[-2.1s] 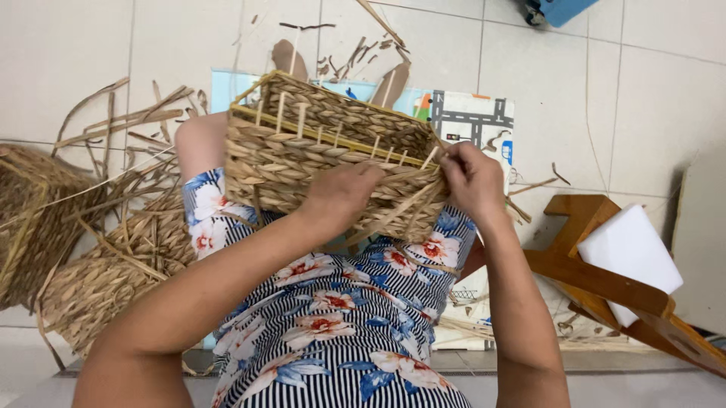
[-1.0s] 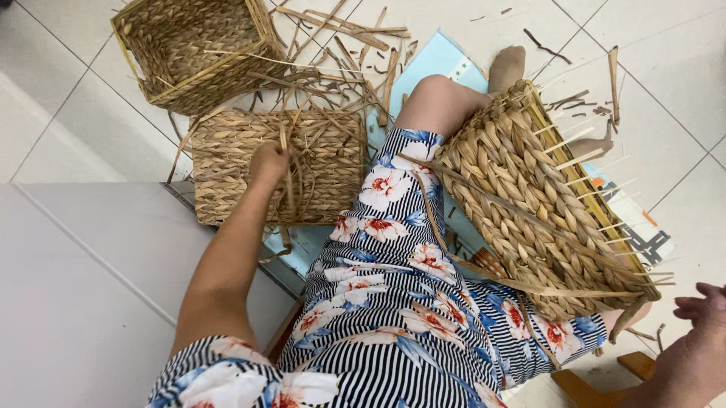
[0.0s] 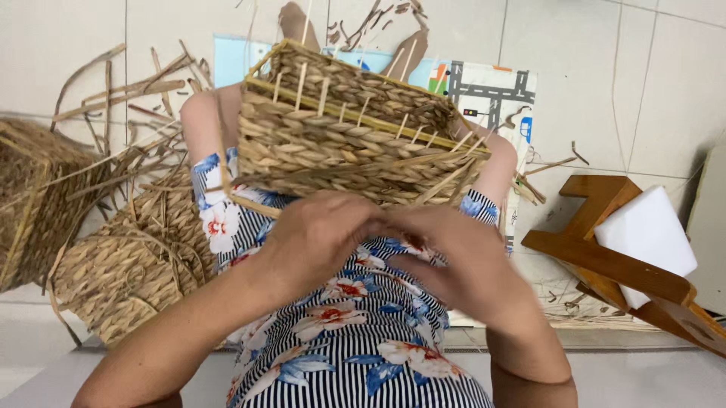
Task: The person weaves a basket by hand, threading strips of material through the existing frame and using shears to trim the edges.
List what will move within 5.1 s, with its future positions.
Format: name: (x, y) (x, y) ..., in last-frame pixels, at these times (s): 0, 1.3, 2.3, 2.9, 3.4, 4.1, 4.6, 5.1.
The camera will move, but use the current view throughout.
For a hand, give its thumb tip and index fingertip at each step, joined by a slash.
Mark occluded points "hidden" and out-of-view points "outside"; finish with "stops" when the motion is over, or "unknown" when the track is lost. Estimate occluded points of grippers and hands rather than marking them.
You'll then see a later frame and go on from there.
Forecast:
unfinished woven basket: (357, 136) (343, 139) (343, 142) (345, 137) (343, 135) (337, 134) stops
dried straw strip: (263, 209) (287, 195) (262, 199) (239, 213) (297, 194) (309, 180) (314, 191) (317, 194)
left hand: (377, 226)/(378, 214) (448, 170)/(445, 163) (399, 149)/(405, 128) (371, 153)/(357, 149) (432, 165)/(437, 157) (425, 171)/(429, 161) (425, 151)/(427, 146) (434, 184)/(411, 158)
right hand: (406, 259)/(411, 228) (465, 161)/(465, 153) (449, 152)/(451, 144) (448, 174)/(456, 168) (471, 169)/(468, 164) (481, 144)/(476, 147) (467, 163)/(464, 159) (455, 155)/(459, 132)

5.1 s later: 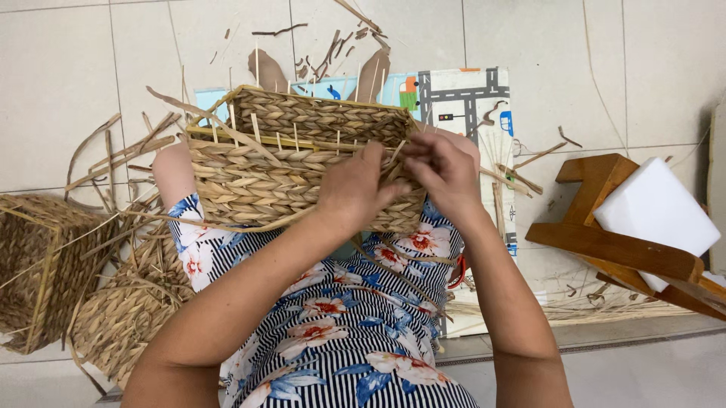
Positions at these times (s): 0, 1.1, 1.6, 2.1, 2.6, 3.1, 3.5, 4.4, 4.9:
dried straw strip: (284, 221) (292, 123) (343, 201) (236, 166) (253, 178) (256, 179) (253, 200) (303, 156) (246, 168)
left hand: (397, 194)/(371, 172) (303, 163)/(308, 151) (376, 181)/(365, 166) (344, 165)/(350, 149) (347, 195)/(352, 171) (331, 165)/(335, 153) (325, 208)/(324, 185) (356, 171)/(357, 182) (338, 175)/(338, 150)
right hand: (412, 162)/(411, 140) (372, 160)/(376, 153) (395, 172)/(390, 165) (376, 172)/(372, 161) (379, 154)/(377, 147) (379, 156)/(379, 147) (364, 168)/(362, 161) (374, 178)/(374, 169) (361, 171)/(358, 162)

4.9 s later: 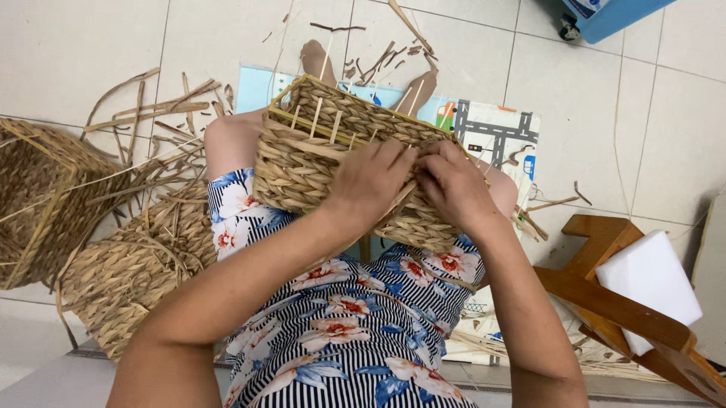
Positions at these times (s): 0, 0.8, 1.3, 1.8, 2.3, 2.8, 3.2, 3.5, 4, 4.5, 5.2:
dried straw strip: (312, 147) (268, 178) (356, 132) (374, 183) (384, 196) (294, 190) (288, 183) (286, 182) (254, 182) (368, 188) (338, 180)
left hand: (402, 175)/(409, 152) (370, 168)/(375, 158) (349, 131)/(340, 118) (408, 172)/(401, 171) (419, 179)/(400, 181) (382, 162)/(385, 159) (378, 191)/(380, 178) (361, 165)/(371, 149) (345, 149)/(352, 142) (348, 249)/(375, 213) (358, 206)/(359, 206)
right hand: (419, 177)/(419, 167) (422, 166)/(424, 163) (401, 170)/(409, 164) (418, 175)/(421, 170) (426, 179)/(425, 171) (410, 166)/(411, 160) (412, 164)/(409, 156) (418, 164)/(418, 151) (394, 163)/(396, 156) stops

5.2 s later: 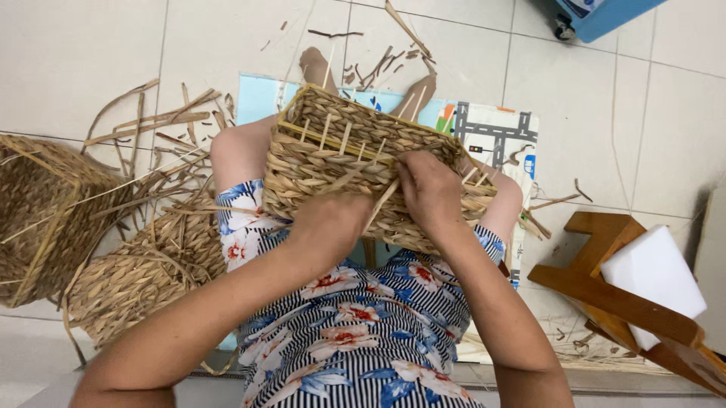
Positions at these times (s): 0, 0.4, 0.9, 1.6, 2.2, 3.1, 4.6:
unfinished woven basket: (372, 168) (371, 168) (382, 168) (387, 181) (391, 179) (386, 171) (388, 166)
dried straw strip: (340, 184) (378, 213) (375, 218) (375, 223) (380, 220) (370, 221) (391, 198)
left hand: (361, 209)/(362, 209) (395, 167)/(396, 154) (418, 152)/(413, 153) (403, 177)/(413, 182) (381, 170)/(369, 168) (394, 163)/(404, 162) (377, 217)/(353, 186)
right hand: (399, 162)/(401, 159) (406, 171)/(421, 155) (406, 182)/(416, 176) (410, 184)/(415, 176) (414, 188)/(415, 178) (423, 176)/(418, 152) (420, 198)/(422, 180)

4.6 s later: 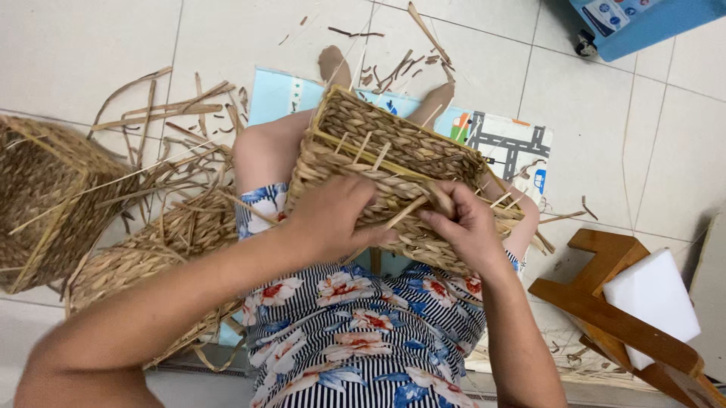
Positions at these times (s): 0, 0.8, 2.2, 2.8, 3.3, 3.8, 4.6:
unfinished woven basket: (397, 181) (407, 167) stops
dried straw strip: (399, 215) (351, 242) stops
dried straw strip: hidden (183, 256) (344, 203) (375, 201) (358, 204) (371, 210) (330, 173)
left hand: (386, 237)/(363, 203) (164, 241)/(167, 243) (177, 265)/(183, 257) (149, 276)/(144, 266) (101, 267)/(99, 264) (219, 211)/(207, 191) (89, 215)/(98, 207)
right hand: (428, 218)/(431, 199) (294, 336)/(261, 318) (506, 149)/(504, 157) unknown

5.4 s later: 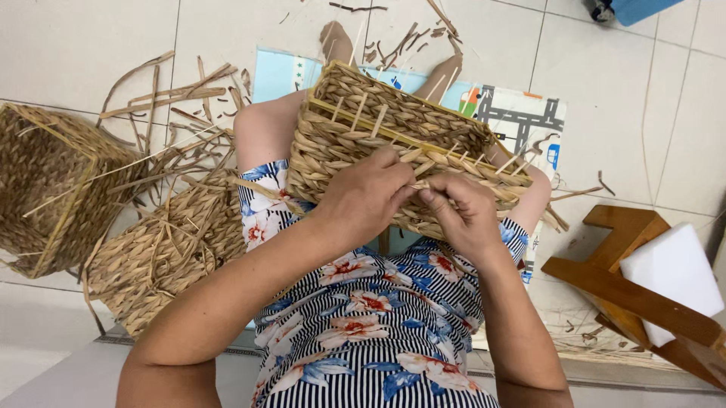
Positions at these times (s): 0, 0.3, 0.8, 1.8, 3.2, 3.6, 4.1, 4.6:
dried straw strip: (272, 194) (289, 206) (289, 199) (333, 217) (392, 185) (371, 159) (359, 167) (341, 208)
left hand: (409, 192)/(405, 184) (423, 183)/(424, 172) (417, 155)/(424, 151) (411, 153)/(412, 150) (373, 166)/(376, 160) (341, 166)/(355, 150) (395, 197)/(399, 185) (383, 146)/(389, 141)
right hand: (424, 194)/(426, 191) (449, 177)/(446, 159) (442, 175)/(442, 162) (432, 180)/(436, 164) (425, 168)/(436, 162) (433, 161)/(436, 155) (438, 152)/(432, 143) (436, 158)/(443, 136)

